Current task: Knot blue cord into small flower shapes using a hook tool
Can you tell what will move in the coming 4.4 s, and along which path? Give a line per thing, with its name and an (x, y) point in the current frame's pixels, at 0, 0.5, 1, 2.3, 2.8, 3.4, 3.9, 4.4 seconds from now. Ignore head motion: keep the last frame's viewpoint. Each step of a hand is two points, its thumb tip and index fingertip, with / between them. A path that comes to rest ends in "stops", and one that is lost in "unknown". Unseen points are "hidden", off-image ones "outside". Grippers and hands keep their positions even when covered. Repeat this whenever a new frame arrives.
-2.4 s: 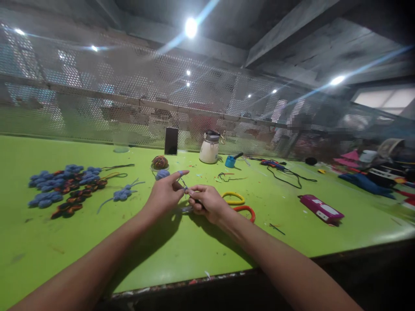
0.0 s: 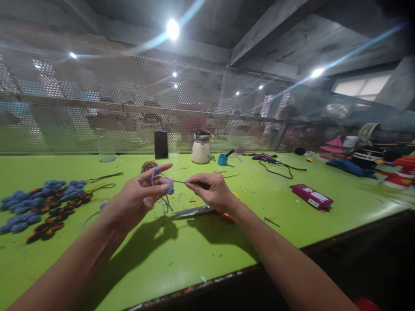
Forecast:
metal crochet hook: (188, 182) (184, 187) (183, 186) (186, 192) (186, 182) (185, 184) stops
blue cord flower in progress: (170, 187) (169, 188) (171, 190) (176, 192) (180, 186) (181, 190) (177, 189) (176, 190)
left hand: (172, 186)/(171, 165) (172, 187)/(173, 169) (174, 188)/(177, 171) (178, 195)/(188, 180) (178, 186)/(176, 174) (181, 189)/(162, 162) (177, 188)/(163, 162) (175, 189)/(169, 164)
right hand: (188, 186)/(183, 186) (186, 188)/(184, 191) (183, 188)/(182, 191) (185, 192)/(177, 184) (185, 183)/(179, 174) (184, 186)/(178, 177) (186, 187)/(180, 179) (188, 190)/(179, 183)

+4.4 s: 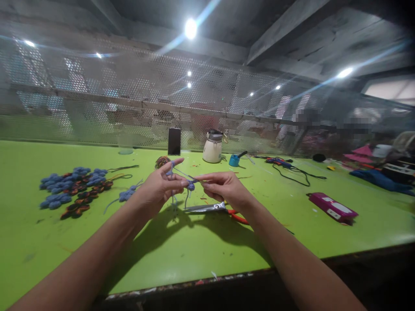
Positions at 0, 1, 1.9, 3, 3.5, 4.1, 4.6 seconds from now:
metal crochet hook: (200, 181) (198, 187) (194, 184) (197, 181) (195, 184) (194, 191) (194, 182)
left hand: (190, 184)/(184, 160) (192, 185)/(185, 164) (192, 180)/(175, 156) (189, 184)/(191, 172) (189, 179)/(190, 172) (193, 194)/(198, 174) (191, 181)/(192, 165)
right hand: (203, 186)/(193, 179) (207, 191)/(193, 187) (193, 184)/(190, 181) (196, 185)/(189, 175) (195, 188)/(188, 180) (192, 190)/(188, 187) (194, 182)/(194, 182)

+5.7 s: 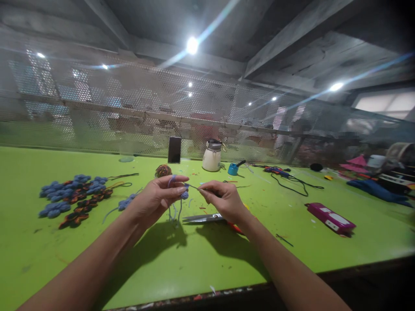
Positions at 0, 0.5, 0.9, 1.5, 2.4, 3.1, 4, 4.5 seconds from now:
metal crochet hook: (199, 189) (196, 191) (195, 194) (197, 194) (199, 197) (196, 190) (194, 198) (191, 195)
left hand: (187, 189)/(187, 179) (187, 190)/(184, 180) (190, 192)/(183, 171) (192, 196)/(186, 171) (192, 197)/(196, 172) (188, 193)/(187, 180) (189, 194)/(188, 184) (188, 194)/(189, 183)
right hand: (201, 193)/(198, 192) (198, 194)/(197, 195) (194, 194)/(189, 185) (196, 195)/(189, 188) (195, 193)/(192, 187) (197, 194)/(191, 187) (206, 201)/(189, 196) (202, 202)/(188, 196)

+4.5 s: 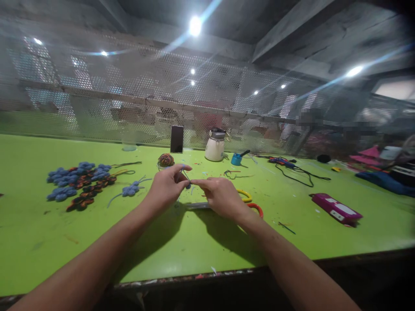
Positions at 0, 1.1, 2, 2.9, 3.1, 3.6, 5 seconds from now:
metal crochet hook: (193, 182) (189, 181) (197, 181) (195, 186) (195, 187) (197, 182) (202, 177)
left hand: (190, 181)/(191, 170) (184, 180)/(186, 168) (187, 184)/(190, 168) (191, 185)/(188, 163) (191, 186)/(185, 159) (195, 180)/(188, 159) (190, 179)/(190, 161)
right hand: (204, 190)/(190, 183) (204, 191)/(185, 180) (197, 184)/(190, 175) (194, 187)/(188, 179) (193, 188)/(187, 181) (196, 180)/(197, 180) (204, 181)/(200, 181)

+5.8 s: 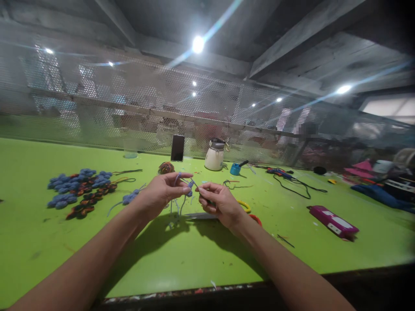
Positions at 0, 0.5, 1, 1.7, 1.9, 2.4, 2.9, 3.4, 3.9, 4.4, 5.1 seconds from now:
metal crochet hook: (198, 188) (199, 189) (198, 197) (200, 186) (200, 188) (198, 191) (202, 195) (200, 197) (200, 197) (200, 197) (198, 203)
blue cord flower in progress: (189, 190) (189, 190) (190, 200) (193, 191) (191, 192) (188, 195) (191, 197) (191, 199) (190, 199) (190, 200) (189, 208)
left hand: (192, 189)/(193, 176) (190, 192)/(193, 175) (192, 199)/(200, 179) (191, 191)/(194, 179) (191, 191)/(193, 182) (189, 194)/(193, 186) (191, 198)/(196, 185) (193, 199)/(197, 185) (192, 200)/(196, 185) (191, 201)/(196, 186) (193, 207)/(199, 198)
right hand: (200, 190)/(198, 192) (197, 191)/(191, 179) (196, 196)/(190, 191) (200, 190)/(194, 179) (200, 192)/(192, 181) (202, 196)/(192, 190) (201, 196)/(191, 188) (200, 198)/(190, 190) (200, 197)/(190, 188) (200, 198)/(190, 189) (207, 206)/(194, 204)

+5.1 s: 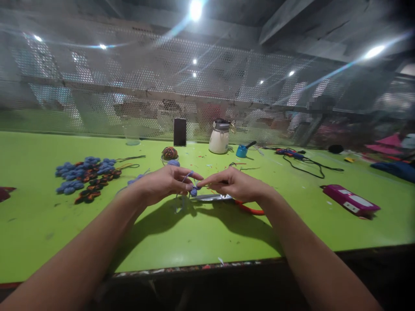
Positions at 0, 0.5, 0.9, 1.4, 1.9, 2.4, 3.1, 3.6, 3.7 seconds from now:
metal crochet hook: (202, 186) (200, 190) (196, 185) (197, 174) (192, 177) (194, 178) (197, 177) (195, 180) (196, 181)
blue cord flower in progress: (193, 191) (192, 195) (192, 189) (193, 171) (184, 179) (185, 179) (188, 177) (188, 180) (189, 180)
left hand: (197, 190)/(204, 180) (197, 193)/(203, 187) (193, 188)/(199, 182) (194, 170)/(193, 161) (184, 179)/(188, 174) (184, 179)/(189, 168) (192, 172)/(194, 166) (194, 181)/(196, 163) (194, 181)/(198, 165)
right hand: (212, 188)/(199, 186) (212, 192)/(197, 192) (207, 191)/(193, 186) (197, 176)/(193, 170) (208, 185)/(189, 176) (197, 185)/(186, 175) (196, 179)/(190, 172) (194, 181)/(190, 177) (194, 180)/(192, 178)

